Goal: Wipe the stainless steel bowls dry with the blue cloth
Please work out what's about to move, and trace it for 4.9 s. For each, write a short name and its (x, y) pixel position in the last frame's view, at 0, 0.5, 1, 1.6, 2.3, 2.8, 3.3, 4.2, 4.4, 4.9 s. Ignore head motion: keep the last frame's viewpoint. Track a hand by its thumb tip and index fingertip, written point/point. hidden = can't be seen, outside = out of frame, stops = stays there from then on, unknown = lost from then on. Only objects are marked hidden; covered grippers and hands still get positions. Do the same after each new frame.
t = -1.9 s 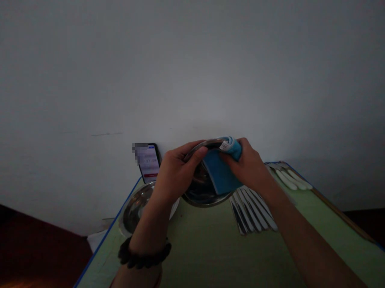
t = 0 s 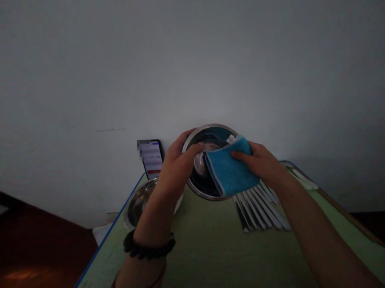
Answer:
small deep stainless steel bowl: (214, 162) (225, 191) (220, 141) (217, 172) (213, 166) (212, 145) (224, 155) (219, 145) (212, 144) (211, 146)
blue cloth: (232, 167) (231, 178) (232, 151) (229, 165) (231, 166) (230, 151) (238, 155) (230, 157) (223, 155) (222, 151)
left hand: (203, 144)/(204, 131) (213, 168)/(215, 176) (200, 142)/(202, 143) (203, 153)/(203, 163) (205, 149)/(216, 138) (195, 140)/(188, 123) (212, 140)/(215, 123) (208, 139)/(202, 124) (197, 137)/(189, 124) (197, 139)/(193, 130)
right hand: (232, 153)/(230, 150) (226, 164)/(226, 163) (236, 143)/(233, 141) (230, 150)/(233, 154) (232, 154)/(228, 150) (235, 140)/(234, 145) (239, 142)/(245, 133) (213, 163)/(205, 158) (210, 168)/(203, 163) (211, 190)/(214, 150)

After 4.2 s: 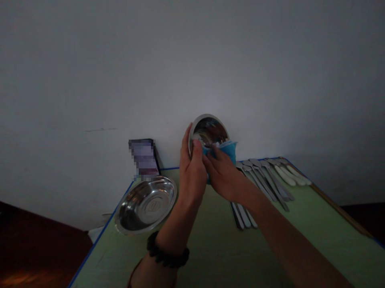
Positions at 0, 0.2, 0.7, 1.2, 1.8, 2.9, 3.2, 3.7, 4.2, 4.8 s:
small deep stainless steel bowl: (209, 144) (201, 143) (201, 146) (205, 147) (211, 153) (206, 154) (195, 148) (197, 151) (204, 176) (206, 155)
blue cloth: (221, 156) (214, 154) (214, 150) (217, 152) (212, 155) (206, 163) (211, 163) (221, 156) (222, 174) (219, 162)
left hand: (196, 138)/(191, 123) (185, 137)/(177, 123) (186, 138)/(183, 129) (189, 138)/(188, 129) (186, 137)/(205, 138) (184, 134)/(188, 131) (177, 136)/(172, 127) (183, 138)/(181, 130) (200, 155)/(205, 147) (194, 148)/(194, 128)
right hand: (203, 163)/(196, 158) (199, 168)/(194, 163) (202, 189)/(206, 149) (211, 168)/(202, 163) (198, 167)/(187, 170) (188, 196)/(180, 169) (200, 166)/(201, 182) (211, 160)/(219, 130) (214, 156)/(221, 153) (220, 148)/(226, 152)

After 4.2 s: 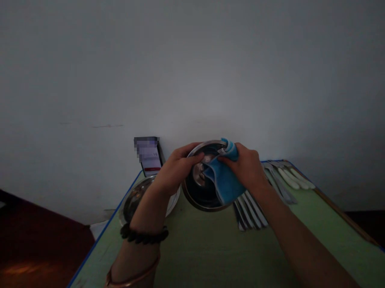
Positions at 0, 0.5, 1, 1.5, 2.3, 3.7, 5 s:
small deep stainless steel bowl: (209, 175) (212, 154) (211, 195) (210, 149) (215, 167) (225, 151) (207, 193)
blue cloth: (226, 174) (223, 162) (221, 185) (222, 164) (226, 165) (241, 163) (227, 171)
left hand: (206, 154)/(211, 146) (202, 146)/(201, 127) (213, 163)/(219, 157) unknown
right hand: (219, 156)/(226, 153) (226, 148)/(230, 152) (214, 162)/(224, 161) (222, 153)/(229, 144) (225, 146)/(231, 149) (239, 149)/(241, 161) (230, 147)/(222, 148)

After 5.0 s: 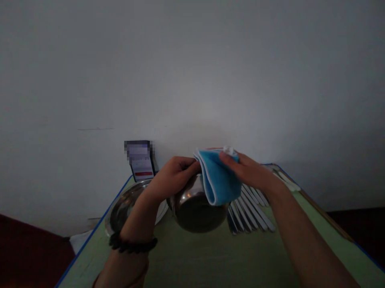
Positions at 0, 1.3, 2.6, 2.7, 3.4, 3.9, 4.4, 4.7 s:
small deep stainless steel bowl: (199, 198) (201, 196) (216, 182) (216, 194) (214, 190) (209, 189) (202, 198) (202, 164)
blue cloth: (220, 176) (237, 143) (240, 165) (235, 173) (237, 173) (241, 173) (233, 179) (238, 167)
left hand: (204, 166)/(200, 180) (199, 157)/(200, 172) (201, 150)/(201, 166) (211, 159)/(208, 176) (204, 156)/(203, 170) (202, 153)/(201, 169) (206, 160)/(196, 177) (175, 141)/(180, 154)
right hand: (222, 153)/(214, 153) (249, 134)/(238, 133) (229, 150)/(230, 159) (222, 158)/(227, 168) (223, 156)/(226, 167) (226, 159)/(229, 168) (218, 167)/(221, 172) (231, 149)/(231, 155)

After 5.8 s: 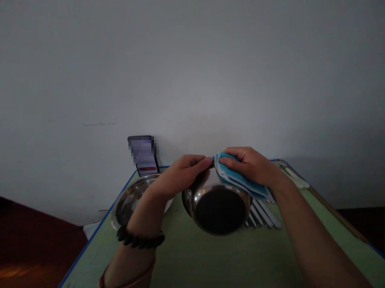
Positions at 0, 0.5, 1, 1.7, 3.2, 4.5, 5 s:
small deep stainless steel bowl: (217, 198) (210, 171) (214, 181) (221, 204) (207, 190) (211, 145) (217, 198)
blue cloth: (239, 176) (244, 164) (244, 169) (240, 180) (231, 175) (248, 147) (239, 175)
left hand: (213, 162)/(211, 176) (193, 145)/(195, 159) (202, 150)/(199, 163) (210, 172)/(210, 181) (203, 153)/(198, 169) (177, 143)/(190, 153) (218, 162)/(216, 179)
right hand: (222, 161)/(226, 169) (233, 148)/(237, 157) (229, 154)/(232, 160) (221, 168)/(221, 171) (217, 156)/(223, 165) (248, 130)/(234, 137) (222, 158)/(227, 168)

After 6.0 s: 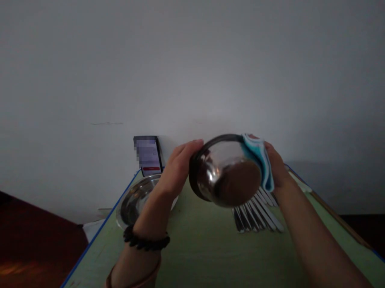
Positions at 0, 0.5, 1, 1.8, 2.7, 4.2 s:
small deep stainless steel bowl: (226, 170) (223, 179) (222, 148) (202, 199) (208, 195) (212, 193)
blue cloth: (258, 159) (246, 165) (259, 151) (239, 176) (242, 173) (246, 177)
left hand: (200, 142)/(203, 158) (210, 143)/(208, 165) (184, 139)/(198, 146) (220, 162)/(208, 182) (218, 156)/(210, 177) (217, 156)/(208, 174)
right hand: (247, 141)/(245, 146) (239, 145)/(237, 155) (249, 137)/(239, 141) (229, 172)/(224, 171) (231, 163)/(225, 164) (233, 163)/(231, 166)

